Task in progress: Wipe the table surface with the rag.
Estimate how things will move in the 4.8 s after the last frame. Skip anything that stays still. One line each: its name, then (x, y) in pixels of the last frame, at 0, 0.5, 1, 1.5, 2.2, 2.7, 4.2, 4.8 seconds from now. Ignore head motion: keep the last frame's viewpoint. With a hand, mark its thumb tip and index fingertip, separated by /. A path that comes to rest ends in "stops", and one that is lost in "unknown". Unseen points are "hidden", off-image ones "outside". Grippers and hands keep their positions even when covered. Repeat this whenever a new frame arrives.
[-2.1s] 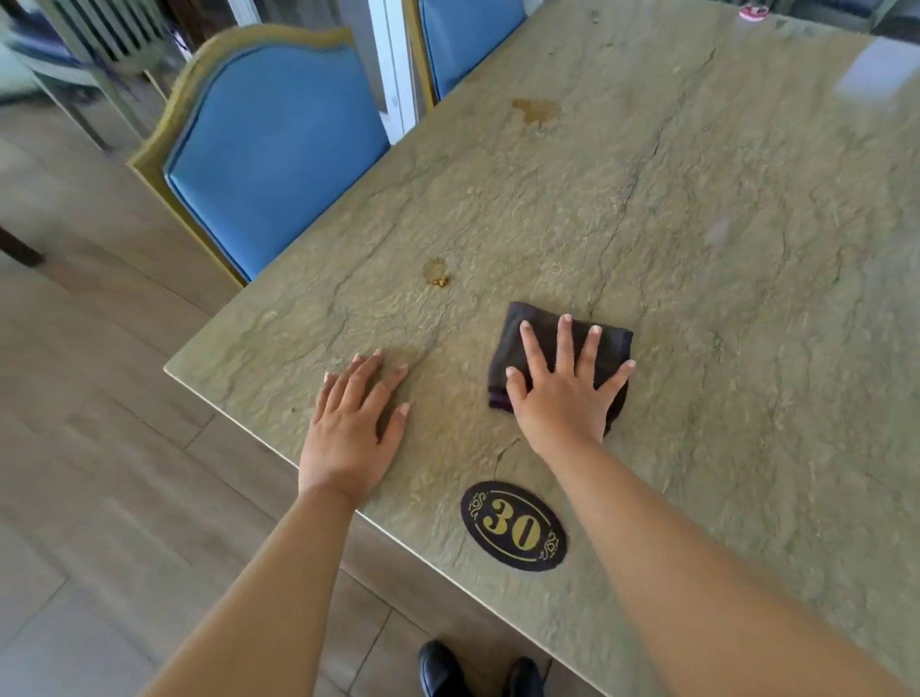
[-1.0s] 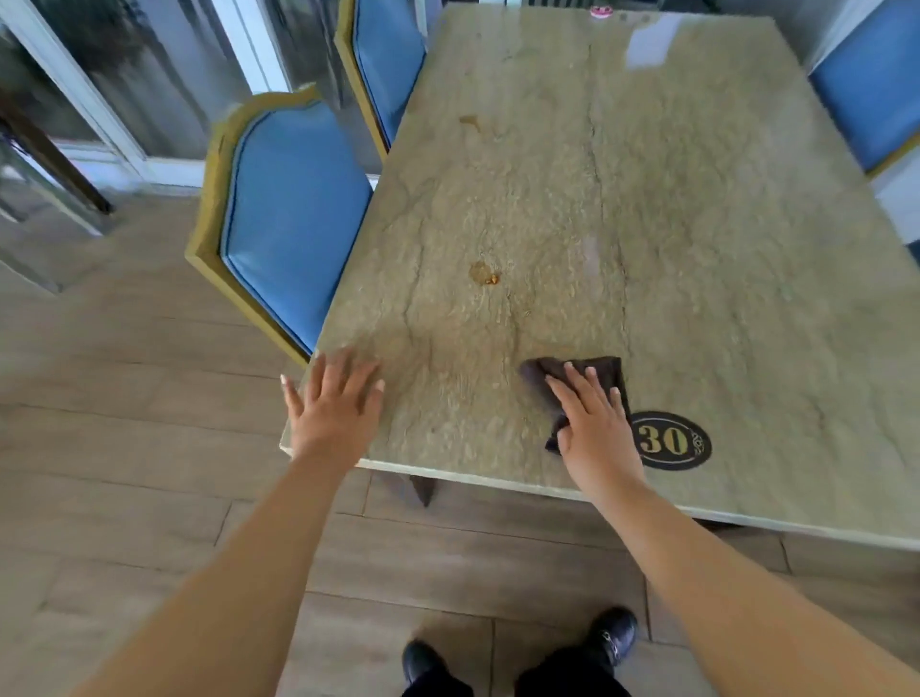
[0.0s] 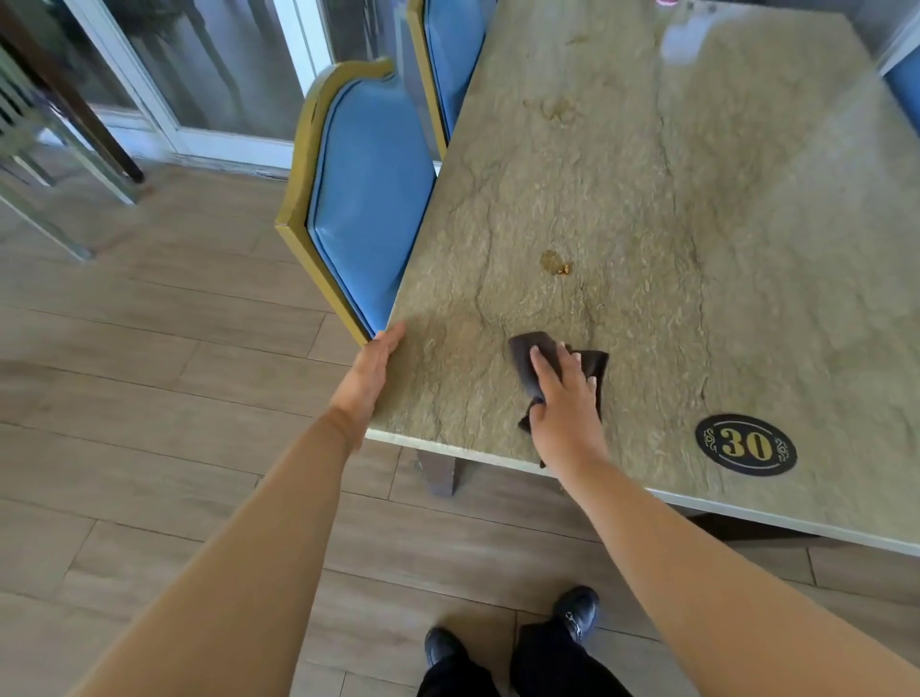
dark brown rag: (559, 385) (433, 414) (537, 352) (508, 328) (548, 220) (469, 297) (550, 191) (620, 190)
left hand: (382, 397)/(384, 330) (338, 323)/(369, 326) (459, 300)/(469, 280) (454, 278)/(474, 256) (482, 245)/(502, 234) (458, 274)/(502, 230) (531, 142)/(557, 153) (539, 154)/(571, 143)
right hand: (546, 394)/(539, 344) (457, 419)/(409, 414) (529, 376)/(512, 338) (507, 354)/(477, 331) (547, 232)/(560, 201) (444, 298)/(468, 268) (532, 195)/(576, 177) (600, 171)/(639, 172)

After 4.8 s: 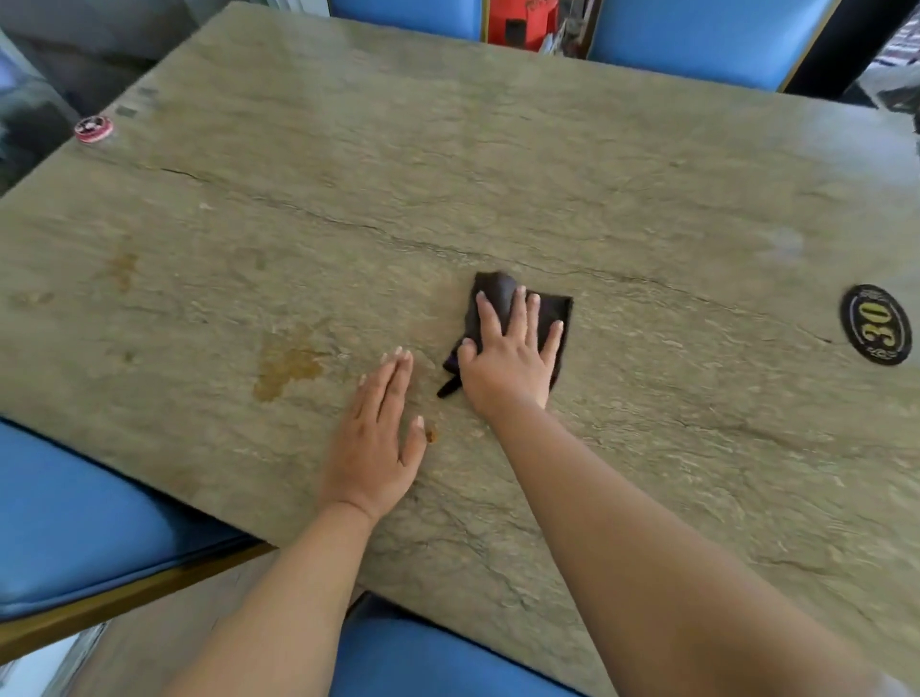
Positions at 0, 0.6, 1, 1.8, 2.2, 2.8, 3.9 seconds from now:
dark brown rag: (513, 325) (470, 341) (646, 419) (565, 452) (606, 419) (648, 479) (452, 528)
left hand: (416, 416)/(406, 360) (415, 421)/(404, 365) (425, 430)/(420, 377) (422, 402)/(415, 368) (663, 464)/(652, 389) (693, 539)/(721, 490) (427, 573)/(478, 570)
right hand: (470, 338)/(487, 291) (455, 359)/(434, 313) (623, 431)/(632, 379) (565, 448)/(583, 378) (722, 503)/(738, 449) (810, 558)/(783, 506) (635, 495)/(647, 473)

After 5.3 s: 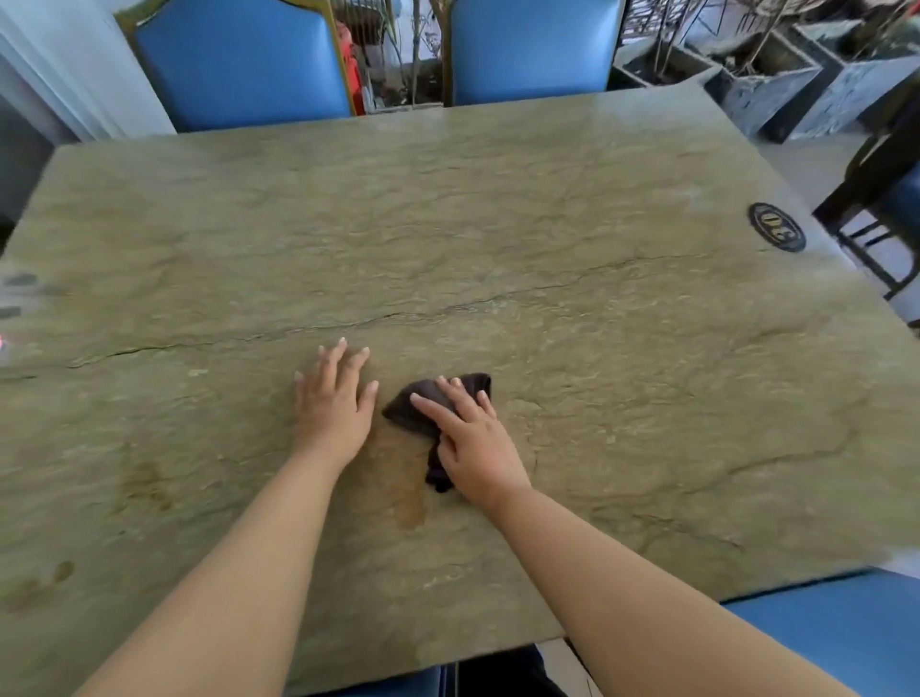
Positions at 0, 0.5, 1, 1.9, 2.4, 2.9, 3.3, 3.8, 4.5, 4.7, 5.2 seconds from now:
dark brown rag: (441, 415) (411, 301) (366, 265) (434, 492) (432, 407) (486, 618) (524, 466) (513, 640) (451, 594) (501, 513) (411, 427)
left hand: (370, 381)/(360, 349) (359, 375)/(343, 343) (349, 373)/(324, 343) (337, 382)/(335, 370) (367, 467)/(362, 422) (378, 481)/(373, 434) (397, 501)/(391, 445) (392, 502)/(390, 444) (392, 501)/(390, 446) (379, 476)/(390, 438) (247, 440)/(246, 401)
right hand: (445, 431)/(418, 388) (396, 317)/(386, 279) (341, 280)/(338, 248) (447, 472)/(396, 492) (449, 415)/(400, 408) (524, 601)/(466, 604) (515, 482)/(516, 418) (533, 658)/(484, 631) (462, 620)/(427, 550) (481, 527)/(499, 460) (377, 432)/(406, 381)

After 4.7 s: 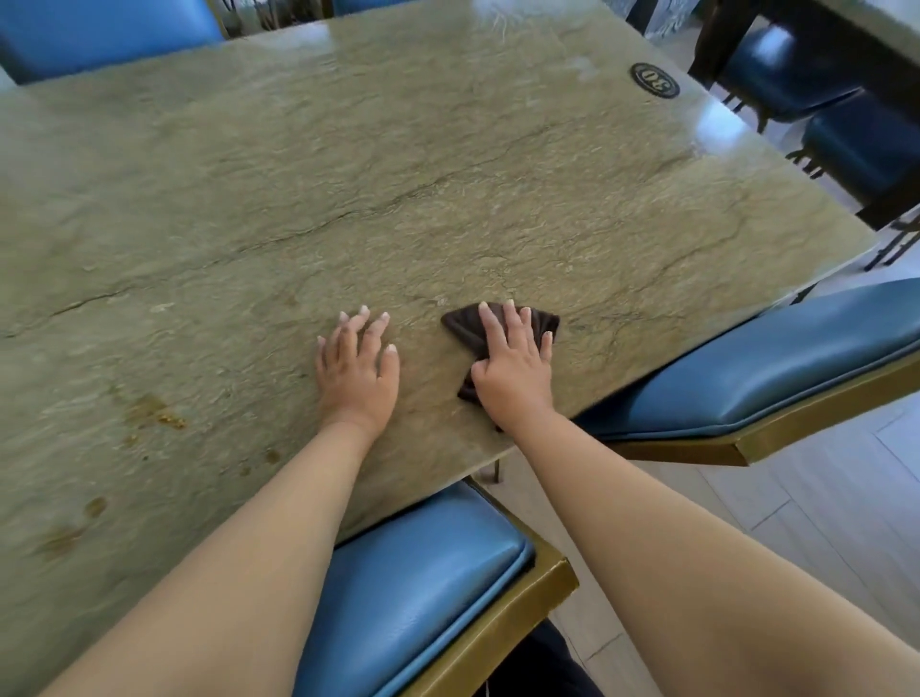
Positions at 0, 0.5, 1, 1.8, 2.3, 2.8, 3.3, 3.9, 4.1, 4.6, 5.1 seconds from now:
dark brown rag: (499, 342) (399, 298) (309, 219) (281, 308) (208, 328) (211, 300) (117, 315) (23, 409) outside (17, 367) (93, 340)
left hand: (384, 342)/(382, 314) (244, 346)/(226, 320) (237, 347)/(224, 319) (230, 351)/(231, 345) (105, 349)/(120, 338) (215, 303)/(224, 270) (143, 328)/(129, 290) (47, 423)/(26, 391) outside (57, 374)/(32, 340) (109, 356)/(119, 310)
right hand: (485, 359)/(485, 301) (369, 309)/(382, 259) (288, 226)/(291, 187) (286, 319)/(237, 299) (236, 324)/(176, 303) (275, 294)/(264, 252) (241, 289)/(239, 250) (119, 318)/(106, 280) (115, 319)/(106, 285) (194, 324)/(175, 310) (280, 339)/(263, 302)

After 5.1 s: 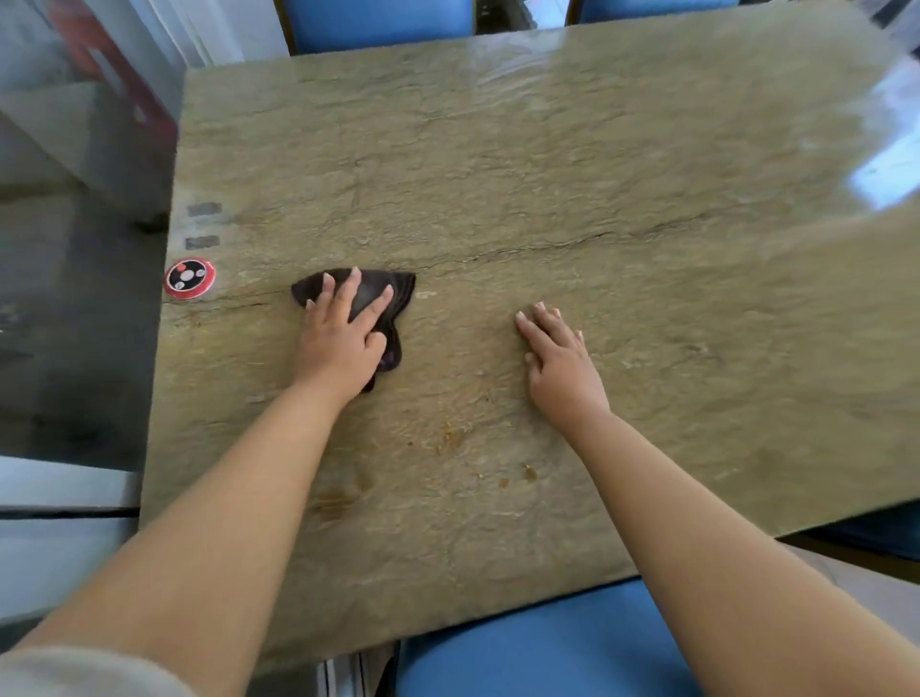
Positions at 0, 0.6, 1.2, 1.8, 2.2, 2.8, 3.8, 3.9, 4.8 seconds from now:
dark brown rag: (361, 313) (464, 382) (341, 417) (211, 514) (205, 552) (428, 385) (536, 452) (485, 443) (482, 523)
left hand: (372, 331)/(385, 289) (402, 392)/(397, 336) (282, 486)/(251, 435) (210, 624)/(152, 604) (107, 689)/(106, 632) (322, 548)/(273, 511) (413, 430)/(405, 395) (400, 426)/(407, 396) (396, 433)/(416, 391)
right hand: (535, 352)/(522, 311) (465, 374)/(492, 329) (331, 441)/(298, 383) (207, 543)/(147, 521) (191, 589)/(130, 555) (421, 397)/(408, 349) (554, 444)/(510, 414) (500, 453)/(454, 409) (498, 549)/(426, 556)

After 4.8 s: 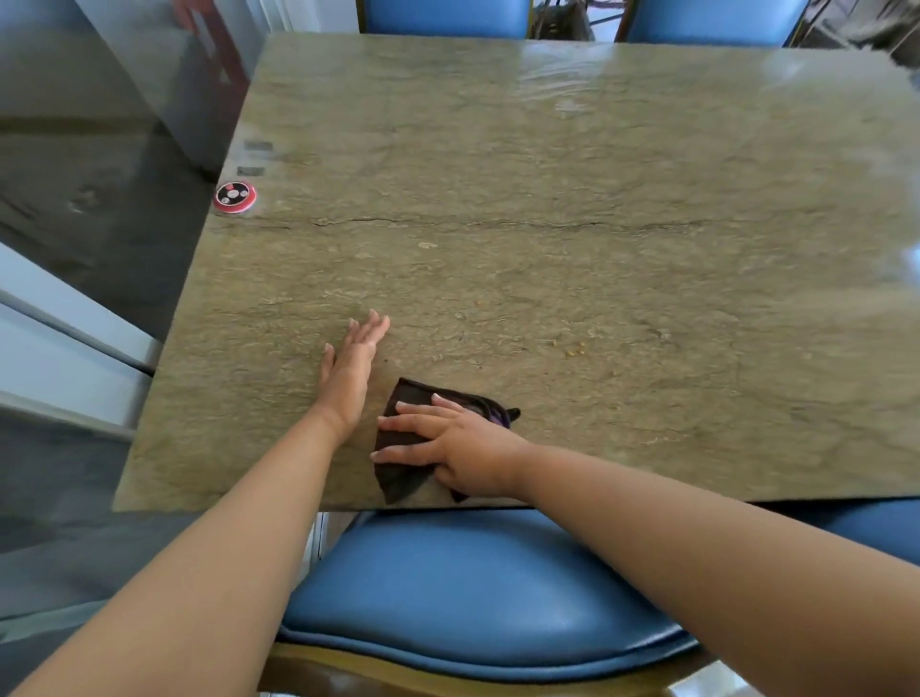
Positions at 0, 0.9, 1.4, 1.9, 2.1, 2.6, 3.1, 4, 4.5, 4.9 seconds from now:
dark brown rag: (431, 434) (462, 348) (610, 420) (680, 336) (623, 317) (676, 485) (560, 362) (660, 483) (778, 411) (717, 488)
left hand: (374, 343)/(400, 317) (381, 340)/(400, 315) (491, 339)/(489, 317) (532, 361)/(519, 316) (535, 363)/(521, 317) (526, 360)/(519, 318) (473, 362)/(465, 337) (602, 396)/(573, 336) (641, 420)/(596, 346) (641, 419)/(597, 343)
right hand: (441, 459)/(377, 449) (445, 375)/(410, 334) (601, 408)/(557, 399) (664, 335)/(668, 292) (612, 325)/(592, 279) (703, 499)/(646, 493) (546, 380)/(520, 329) (664, 504)/(613, 489) (767, 422)/(752, 366) (716, 506)/(670, 479)

